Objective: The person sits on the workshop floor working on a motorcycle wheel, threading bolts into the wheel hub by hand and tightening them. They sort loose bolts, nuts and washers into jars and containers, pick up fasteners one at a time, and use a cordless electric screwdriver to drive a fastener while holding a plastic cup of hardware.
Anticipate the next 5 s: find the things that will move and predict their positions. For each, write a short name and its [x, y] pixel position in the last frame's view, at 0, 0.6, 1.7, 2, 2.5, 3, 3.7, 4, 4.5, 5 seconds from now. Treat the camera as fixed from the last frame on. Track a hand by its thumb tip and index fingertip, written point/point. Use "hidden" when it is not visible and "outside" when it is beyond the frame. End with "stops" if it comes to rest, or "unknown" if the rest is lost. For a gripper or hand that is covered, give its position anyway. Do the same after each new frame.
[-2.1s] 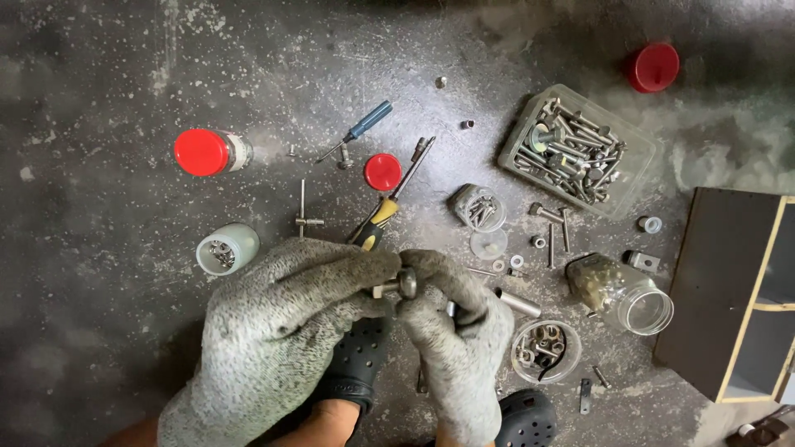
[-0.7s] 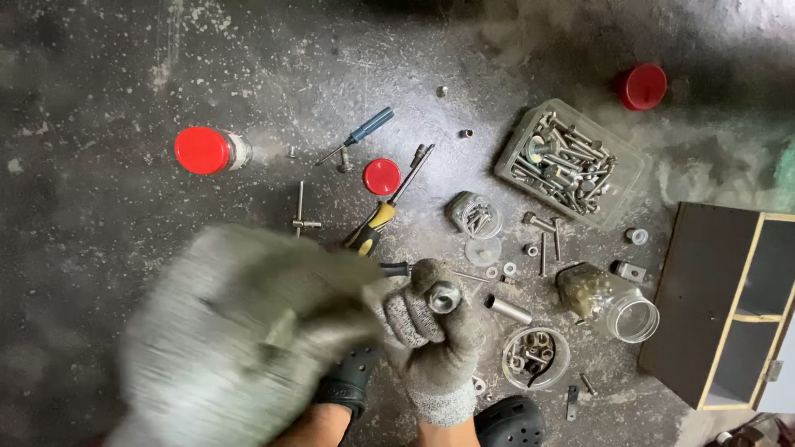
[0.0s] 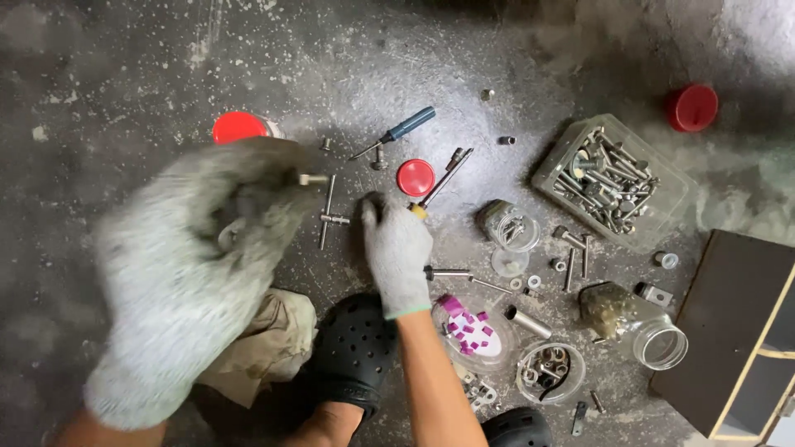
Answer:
short silver hex bolt: [312, 180] hidden [379, 278] [372, 269] [360, 259] hidden hidden hidden hidden hidden
flanged metal spacer: [423, 233] [380, 177] [400, 284] [396, 276] [394, 267] [393, 253] [418, 267] [425, 267] [444, 273] [464, 294]
bolt with brownish tip: [379, 158] [369, 173] [400, 285] [395, 275] [379, 259] [383, 251] [406, 274] [406, 270] [434, 270] [441, 289]
left hand: [303, 198]/[286, 151] [333, 184]/[350, 180] [377, 295]/[402, 260] [375, 291]/[399, 260] [368, 284]/[385, 245] [365, 279]/[384, 253] [374, 287]/[413, 251] [393, 282]/[417, 249] [428, 283]/[451, 251] [449, 275]/[446, 248]
right hand: [367, 205]/[374, 199] [378, 191]/[391, 184] [405, 278]/[398, 256] [411, 277]/[405, 266] [412, 273]/[401, 267] [411, 275]/[399, 252] [417, 284]/[398, 244] [410, 269]/[405, 244] [450, 276]/[439, 247] [459, 283]/[473, 270]

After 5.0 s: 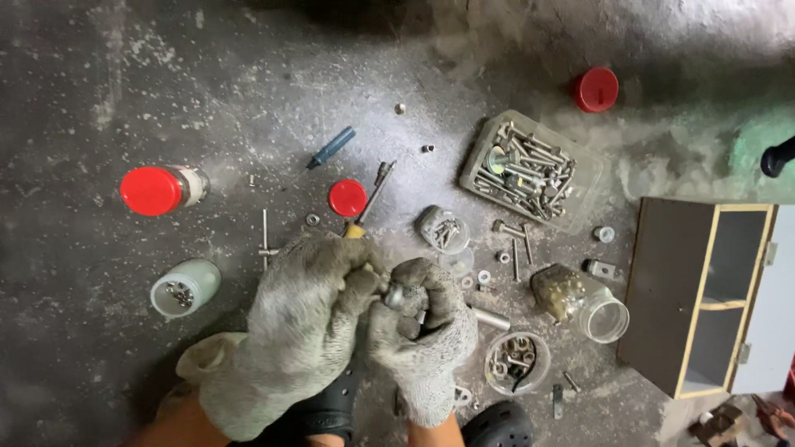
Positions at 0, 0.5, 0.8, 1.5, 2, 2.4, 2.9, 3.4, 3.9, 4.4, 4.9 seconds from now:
short silver hex bolt: hidden hidden hidden hidden hidden hidden hidden hidden hidden [379, 292] [385, 273]
flanged metal spacer: [402, 298] [396, 292] [392, 289] [384, 281] [403, 273] [428, 283] [430, 253] [410, 246] [391, 240] [392, 265] [391, 261]
bolt with brownish tip: [376, 298] [368, 289] [369, 289] [373, 289] [375, 289] [350, 242] [327, 201] [310, 170] stops
left hand: [377, 283]/[370, 258] [356, 292]/[359, 274] [369, 307]/[366, 284] [351, 262]/[342, 274] [370, 309]/[367, 271] [362, 253]/[376, 259] [335, 194]/[319, 211] [323, 249]/[331, 229] [356, 290]/[386, 266] [367, 302]/[377, 285] [366, 293]/[375, 271]
right hand: [396, 288]/[408, 273] [398, 306]/[386, 301] [391, 308]/[363, 300] [366, 303]/[376, 269] [404, 285]/[384, 262] [408, 292]/[416, 262] [450, 272]/[405, 242] [411, 239]/[385, 228] [402, 259]/[389, 240] [404, 287]/[397, 264] [397, 285]/[401, 260]

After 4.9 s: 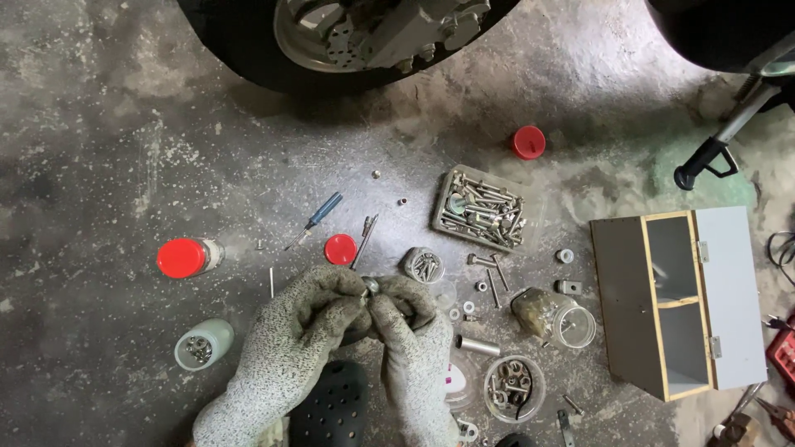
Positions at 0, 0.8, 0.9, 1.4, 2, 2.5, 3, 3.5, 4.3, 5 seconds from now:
short silver hex bolt: [366, 293] [359, 293] [363, 296] [365, 305] [362, 314] [372, 318] [364, 321] [359, 325] [373, 317] [366, 318]
flanged metal spacer: [371, 286] [362, 290] [364, 292] [368, 299] [371, 314] [384, 320] [374, 323] [369, 325] hidden hidden
left hand: [352, 310]/[358, 294] [346, 301]/[355, 285] [343, 300]/[352, 284] [348, 321]/[350, 283] [352, 334]/[353, 302] [359, 332]/[359, 303] [355, 334]/[354, 308] [349, 330]/[354, 327] [376, 324]/[372, 303] [363, 317]/[368, 323]
right hand: [378, 304]/[380, 285] [368, 301]/[366, 289] [374, 300]/[368, 289] [380, 311]/[374, 290] [375, 342]/[386, 317] [376, 341]/[382, 299] [366, 338]/[371, 306] [359, 332]/[368, 318] [383, 318]/[371, 321] [383, 339]/[389, 308]

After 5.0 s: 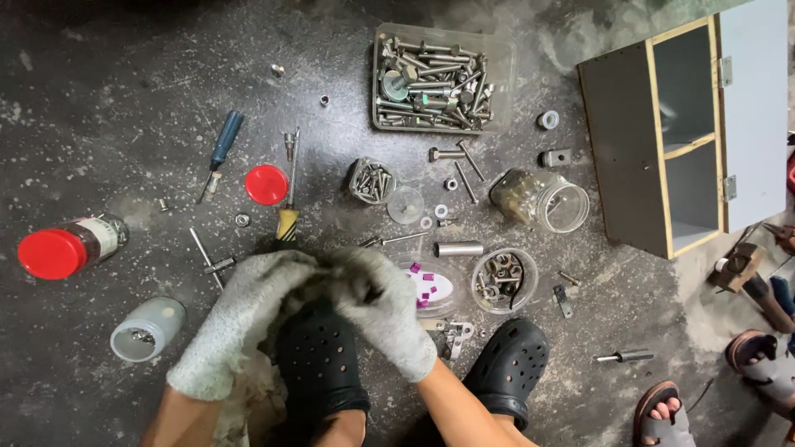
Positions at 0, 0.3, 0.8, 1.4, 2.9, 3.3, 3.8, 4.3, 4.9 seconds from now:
short silver hex bolt: [310, 272] [308, 272] [301, 273] [332, 270] [380, 325] [380, 324] [386, 331] [388, 353] [331, 282]
flanged metal spacer: hidden [334, 251] [329, 230] stops
flat silver washer: [426, 222] [426, 222] [426, 222] [434, 228] hidden hidden [381, 324] [380, 342] [437, 245]
left hand: [304, 274]/[316, 273] [290, 269]/[309, 274] [289, 271]/[307, 274] [315, 267]/[330, 261] [359, 326]/[383, 303] [358, 329]/[378, 309] [369, 335]/[386, 305] [361, 351]/[379, 315] [331, 286]/[341, 275]
right hand: [336, 293]/[334, 256] [330, 264]/[337, 232] [335, 257]/[349, 220] [427, 232]/[444, 224] [368, 350]/[384, 290] [398, 328]/[399, 310] [399, 335]/[394, 293] [373, 361]/[382, 304] [434, 257]/[450, 236]

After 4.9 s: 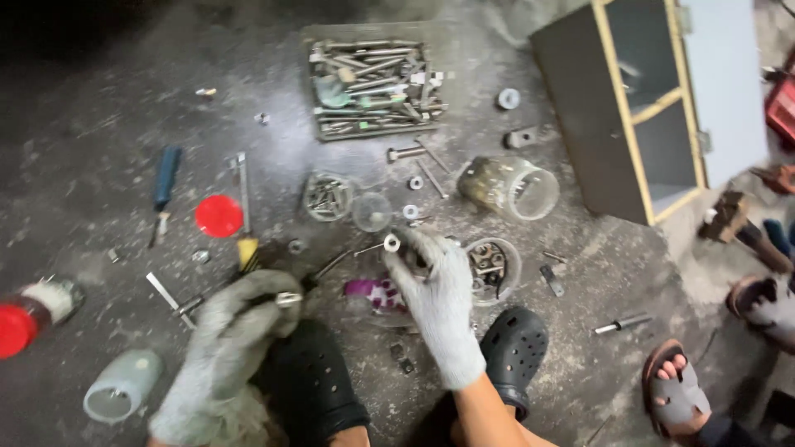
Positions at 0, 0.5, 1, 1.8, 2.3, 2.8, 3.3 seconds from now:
short silver hex bolt: [288, 299] [263, 244] [271, 229] [283, 206] stops
flat silver washer: [391, 243] [439, 205] hidden hidden hidden hidden [266, 285]
translucent white plastic cup of hardware: [123, 385] [123, 385] [123, 385] [121, 395] [156, 395] [177, 409] [470, 222]
left hand: [284, 306]/[295, 292] [254, 259]/[250, 247] [282, 314]/[270, 293] [163, 383]/[96, 382] [214, 381]/[115, 384] [236, 391]/[126, 397] [173, 331]/[166, 318]
right hand: [390, 257]/[403, 232] [438, 219]/[447, 196] [352, 284]/[348, 268] [229, 328]/[235, 316] [270, 263]/[283, 252] [274, 285]/[226, 296] [493, 156]/[423, 190]

